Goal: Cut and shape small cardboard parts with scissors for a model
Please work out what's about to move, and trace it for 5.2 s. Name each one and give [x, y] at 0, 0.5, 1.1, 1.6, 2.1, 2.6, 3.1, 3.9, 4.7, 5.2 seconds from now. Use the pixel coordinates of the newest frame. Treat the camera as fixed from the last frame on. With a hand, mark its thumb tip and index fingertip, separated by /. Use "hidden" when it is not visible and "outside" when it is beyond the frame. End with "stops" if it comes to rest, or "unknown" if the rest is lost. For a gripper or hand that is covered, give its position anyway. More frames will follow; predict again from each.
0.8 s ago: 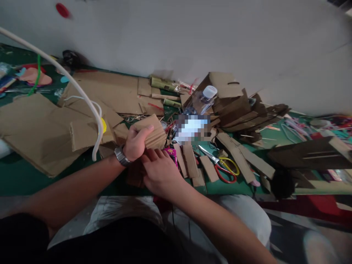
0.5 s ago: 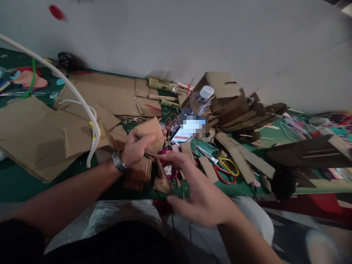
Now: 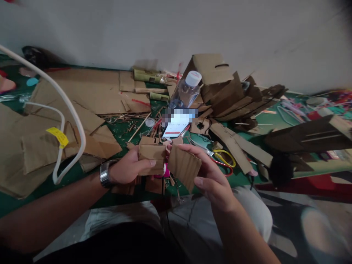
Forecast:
small printed cardboard square: [152, 158] [152, 158] [150, 157] [149, 152] [151, 164] [152, 168] [153, 166] [154, 164] [151, 166] [151, 165]
small printed cardboard square: [184, 166] [179, 165] [174, 165] [178, 154] [174, 164] [177, 164] [175, 164] [174, 164] [169, 166] [167, 167]
left hand: [159, 163]/[163, 151] [160, 163]/[162, 152] [159, 164]/[165, 155] [157, 154]/[166, 145] [159, 164]/[172, 148] [161, 204]/[172, 148] [155, 182]/[172, 143] [158, 190]/[166, 143] [159, 200]/[170, 144] [159, 195]/[161, 146]
right hand: [193, 181]/[181, 147] [186, 178]/[176, 147] [178, 180]/[171, 148] [181, 163]/[172, 144] [176, 166]/[168, 151] [180, 166]/[172, 152] [177, 168]/[170, 155] [176, 167]/[169, 158] [168, 185]/[165, 159] [167, 185]/[163, 161]

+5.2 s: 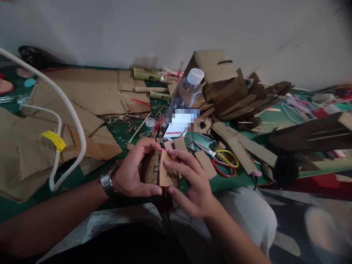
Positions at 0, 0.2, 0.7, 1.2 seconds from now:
left hand: [161, 200]/[162, 148] [160, 201]/[159, 151] [161, 202]/[156, 153] [162, 203]/[157, 156]

